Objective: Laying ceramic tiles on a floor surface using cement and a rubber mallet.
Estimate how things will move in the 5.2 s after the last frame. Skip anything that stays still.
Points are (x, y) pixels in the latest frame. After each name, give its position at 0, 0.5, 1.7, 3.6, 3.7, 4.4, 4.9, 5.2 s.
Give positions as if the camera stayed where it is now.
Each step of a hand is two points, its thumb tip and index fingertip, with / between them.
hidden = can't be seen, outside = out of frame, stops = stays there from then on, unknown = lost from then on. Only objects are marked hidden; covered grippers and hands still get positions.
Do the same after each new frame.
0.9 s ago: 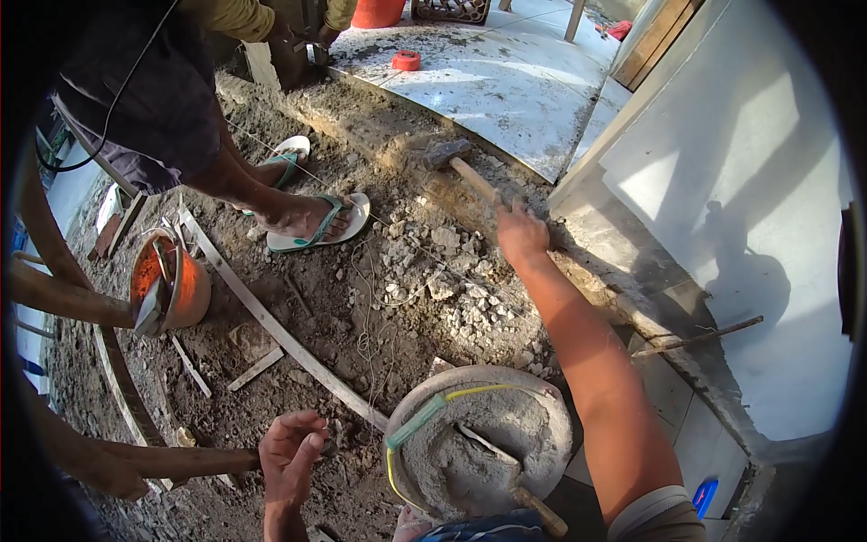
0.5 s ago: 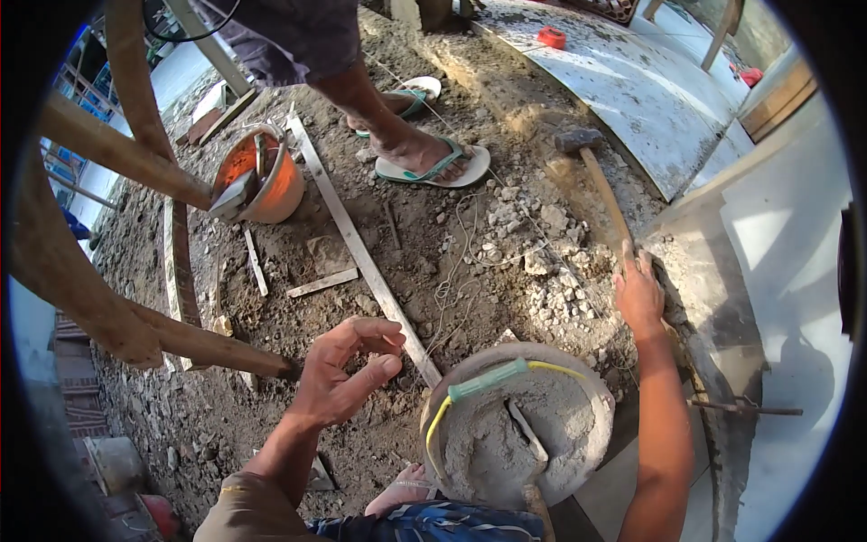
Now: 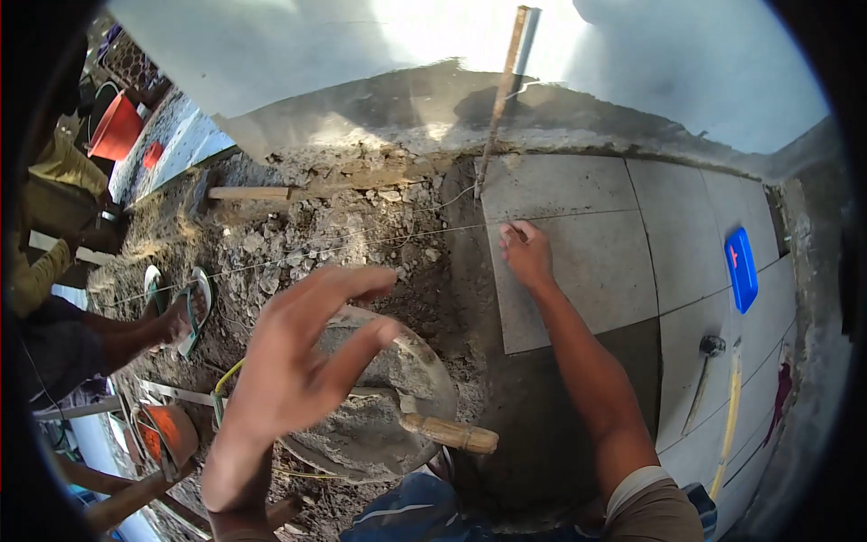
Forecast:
thin white guide string: (458, 196) (443, 191) (434, 205) (449, 242) (448, 242) (459, 265) (461, 252) (465, 286)
left hand: (380, 328)/(366, 283) (440, 184)/(440, 180) (442, 183)/(441, 183) (447, 224)/(442, 223) (445, 228)/(442, 231) (457, 303)/(438, 308) (449, 197)/(442, 192) (445, 200)/(438, 191)
right hand: (493, 228)/(493, 230) (447, 191)/(462, 185) (449, 193)/(453, 183) (455, 250)/(452, 257) (456, 253)/(452, 260) (459, 255)/(462, 256) (474, 240)/(477, 247) (495, 221)/(502, 226)

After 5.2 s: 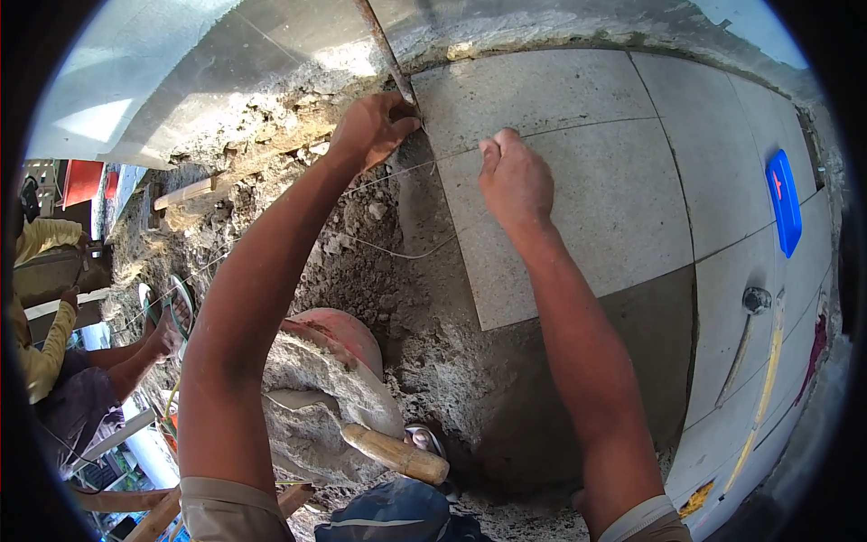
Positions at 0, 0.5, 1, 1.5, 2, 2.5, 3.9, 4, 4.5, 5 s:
thin white guide string: (458, 233) (475, 124) (474, 107) (466, 149) (442, 192) (447, 205) (486, 373) (492, 369) (487, 361) (486, 363)
left hand: (416, 127)/(408, 118) (418, 125)/(407, 117) (418, 125)/(404, 122) (414, 126)/(404, 122) (415, 127)/(407, 119) (417, 126)/(399, 117) (407, 356)/(388, 340) (419, 404)/(400, 378) (485, 463)/(481, 406) (411, 323)/(424, 315)
right hand: (484, 145)/(497, 150) (498, 122)/(510, 129) (501, 95)/(515, 105) (499, 151)/(508, 154) (450, 224)/(455, 222) (459, 247)/(458, 235) (498, 411)/(488, 410) (500, 411)/(490, 410) (503, 414)/(492, 414) (611, 334)/(594, 334)

